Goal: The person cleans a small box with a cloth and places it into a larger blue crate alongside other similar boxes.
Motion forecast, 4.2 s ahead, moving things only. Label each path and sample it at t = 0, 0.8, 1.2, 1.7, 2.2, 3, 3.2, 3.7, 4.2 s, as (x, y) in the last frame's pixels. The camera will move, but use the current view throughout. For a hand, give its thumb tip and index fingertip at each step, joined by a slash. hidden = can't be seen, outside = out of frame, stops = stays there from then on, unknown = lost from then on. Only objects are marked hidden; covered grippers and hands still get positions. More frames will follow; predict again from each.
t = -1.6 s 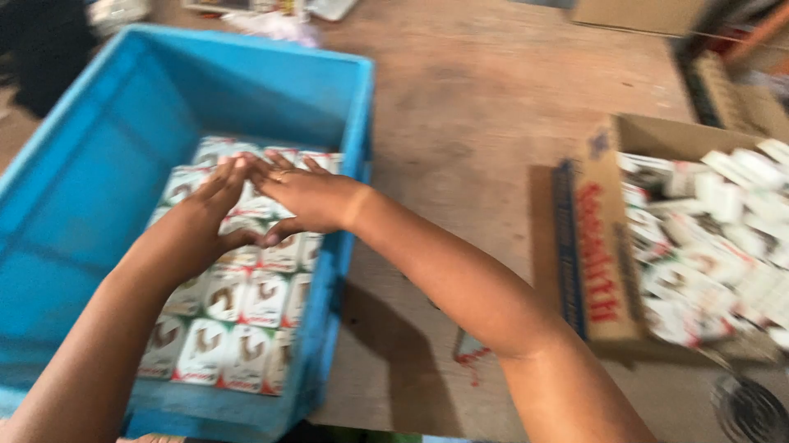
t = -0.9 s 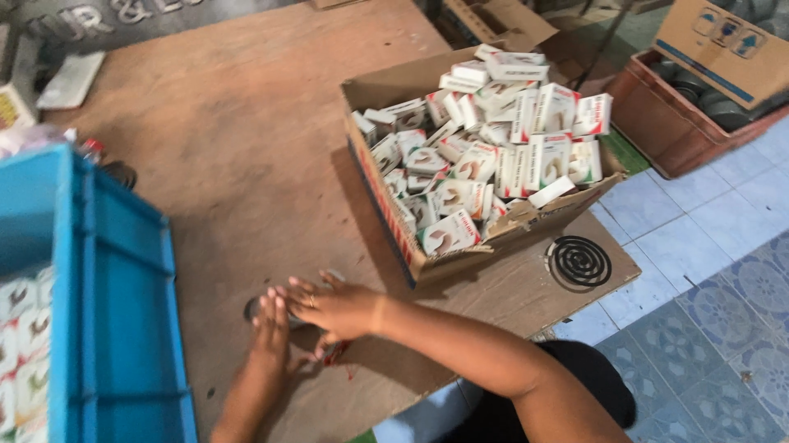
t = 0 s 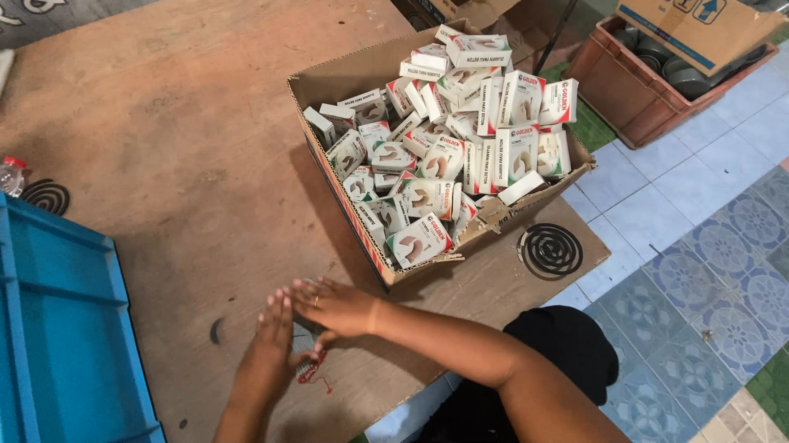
small white cable clip box: hidden hidden (491, 34) (478, 37) (426, 99) (262, 359) (266, 377) (265, 376) (273, 371)
left hand: (316, 358)/(286, 300) (437, 122)/(426, 43) (482, 75)/(475, 13) (480, 73)/(483, 32) (425, 134)/(420, 78) (269, 385)/(250, 345) (272, 402)/(252, 363) (266, 406)/(253, 371) (277, 398)/(260, 365)
right hand: (319, 353)/(287, 298) (446, 114)/(440, 55) (497, 54)/(500, 2) (487, 71)/(482, 36) (437, 129)/(430, 70) (280, 373)/(256, 332) (280, 390)/(257, 355) (299, 380)/(267, 336) (291, 343)/(272, 339)

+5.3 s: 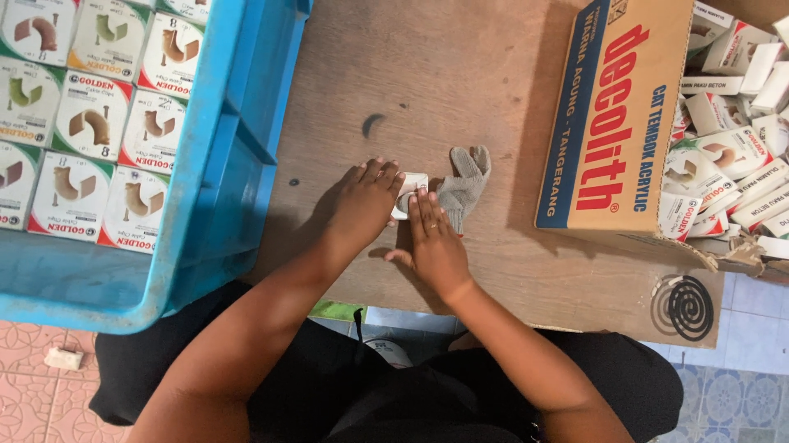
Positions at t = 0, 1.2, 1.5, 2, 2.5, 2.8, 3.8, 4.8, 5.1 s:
small white cable clip box: (406, 196) (402, 196) (396, 196) (398, 195) (389, 193) (382, 193) (388, 194) stops
grey work glove cloth: (460, 191) (456, 193) (456, 191) (454, 194) (443, 192) (439, 193) (443, 190) (453, 186) (449, 187)
left hand: (390, 220)/(402, 176) (376, 223)/(388, 166) (375, 222)/(387, 165) (378, 224)/(377, 160) (370, 220)/(377, 149) (369, 219)/(376, 144) (376, 224)/(372, 155) (373, 226)/(391, 161) (374, 228)/(388, 162)
right hand: (382, 259)/(411, 199) (366, 251)/(405, 188) (369, 239)/(401, 179) (358, 248)/(393, 188) (351, 246)/(375, 186) (351, 242)/(374, 181) (360, 248)/(374, 190) (369, 232)/(397, 180) (361, 236)/(395, 180)

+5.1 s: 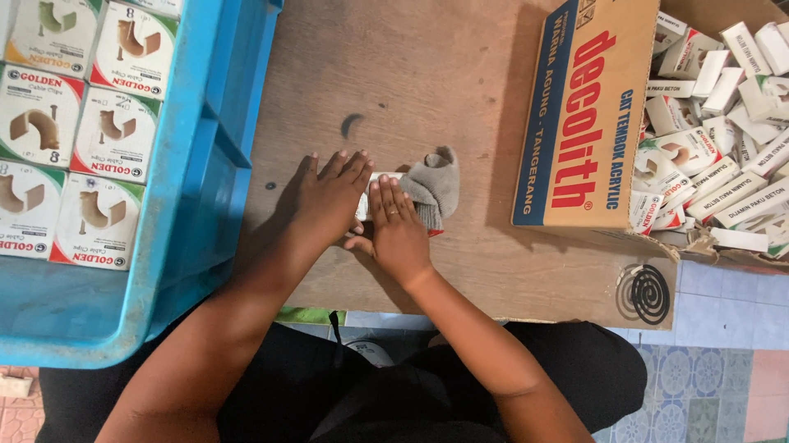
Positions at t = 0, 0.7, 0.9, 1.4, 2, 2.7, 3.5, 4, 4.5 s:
left hand: (358, 230)/(370, 163) (359, 229)/(371, 164) (361, 228)/(371, 162) (361, 230)/(372, 164) (357, 235)/(365, 160) (357, 231)/(365, 139) (360, 229)/(378, 149) (360, 225)/(377, 165) (360, 225)/(378, 167)
right hand: (345, 239)/(378, 181) (352, 233)/(386, 177) (359, 269)/(381, 207) (352, 257)/(380, 198) (344, 260)/(358, 202) (346, 248)/(355, 197) (362, 227)/(381, 177) (369, 237)/(386, 184) (366, 230)/(385, 179)

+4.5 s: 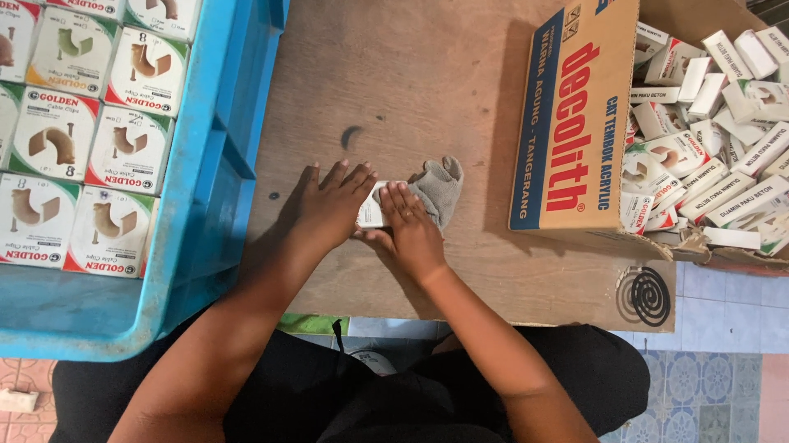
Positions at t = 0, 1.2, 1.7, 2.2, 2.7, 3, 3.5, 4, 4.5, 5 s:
small white cable clip box: (377, 204) (375, 203) (372, 202) (362, 206) (374, 202) (365, 207) (365, 209) (377, 204) (377, 204) (387, 187)
grey work glove cloth: (436, 192) (422, 203) (424, 203) (425, 189) (440, 185) (431, 190) (423, 188) (439, 177) stops
left hand: (359, 232)/(375, 176) (369, 250)/(374, 174) (359, 234)/(375, 157) (358, 232)/(372, 149) (359, 229)/(371, 167) (358, 229)/(370, 160) (362, 231)/(370, 154) (362, 230)/(370, 171) (362, 229)/(371, 186) (371, 184)/(384, 168)
right hand: (365, 237)/(383, 188) (351, 272)/(358, 220) (353, 262)/(356, 212) (351, 230)/(360, 187) (367, 228)/(387, 183) (352, 231)/(368, 184) (347, 248)/(359, 195) (379, 207)/(379, 167) (380, 232)/(383, 180) (382, 201)/(391, 166)

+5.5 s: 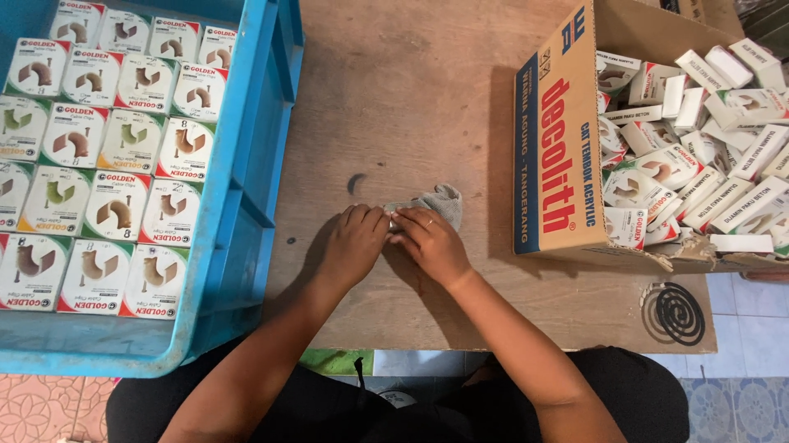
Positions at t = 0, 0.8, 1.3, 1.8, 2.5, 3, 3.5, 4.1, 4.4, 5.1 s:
grey work glove cloth: (436, 208) (436, 208) (436, 208) (435, 208) (438, 221) stops
left hand: (387, 233)/(385, 221) (380, 250)/(382, 238) (380, 260)/(384, 234) (376, 260)/(385, 230) (382, 260)/(383, 227) (379, 260)/(381, 222) (376, 260)/(376, 219) (373, 248)/(390, 224) (390, 264)/(385, 221) (386, 265)/(364, 214)
right hand: (393, 237)/(394, 218) (403, 244)/(394, 233) (391, 259)/(386, 241) (417, 216)/(401, 206) (419, 248)/(398, 237) (380, 269)/(387, 233) (374, 295)/(391, 240) (381, 276)/(390, 238) (382, 288)/(388, 244) (381, 272)/(391, 227)

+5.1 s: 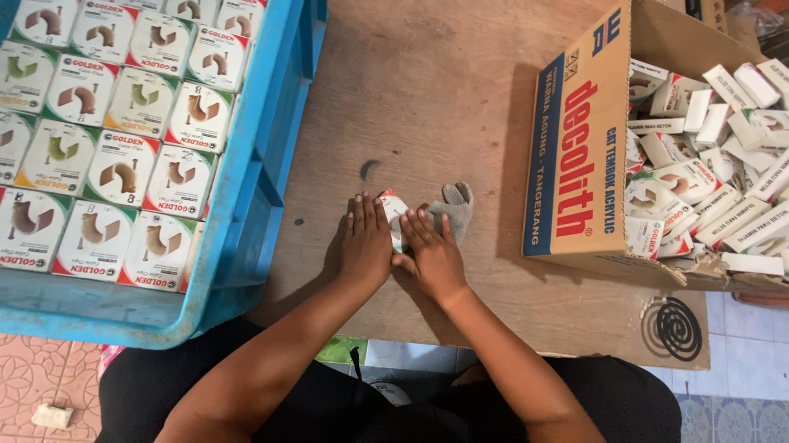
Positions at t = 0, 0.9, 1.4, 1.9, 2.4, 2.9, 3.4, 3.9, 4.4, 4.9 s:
small white cable clip box: (390, 219) (388, 232) (385, 233) (389, 229) (382, 236) (380, 236) (379, 236) (389, 233) stops
grey work glove cloth: (449, 218) (444, 219) (446, 219) (439, 221) (435, 213) (432, 213) (432, 212) (436, 219) (433, 223) (431, 224)
left hand: (394, 256)/(377, 203) (373, 265)/(368, 204) (371, 263)/(364, 204) (377, 270)/(371, 194) (374, 272)/(374, 192) (371, 261)/(369, 193) (376, 269)/(375, 195) stops
right hand: (389, 262)/(402, 218) (373, 271)/(390, 220) (372, 275)/(394, 220) (364, 296)/(380, 232) (374, 272)/(379, 214) (359, 258)/(373, 214) (372, 258)/(381, 213) (387, 295)/(390, 239) (389, 306)/(390, 251) (388, 301)/(390, 254)

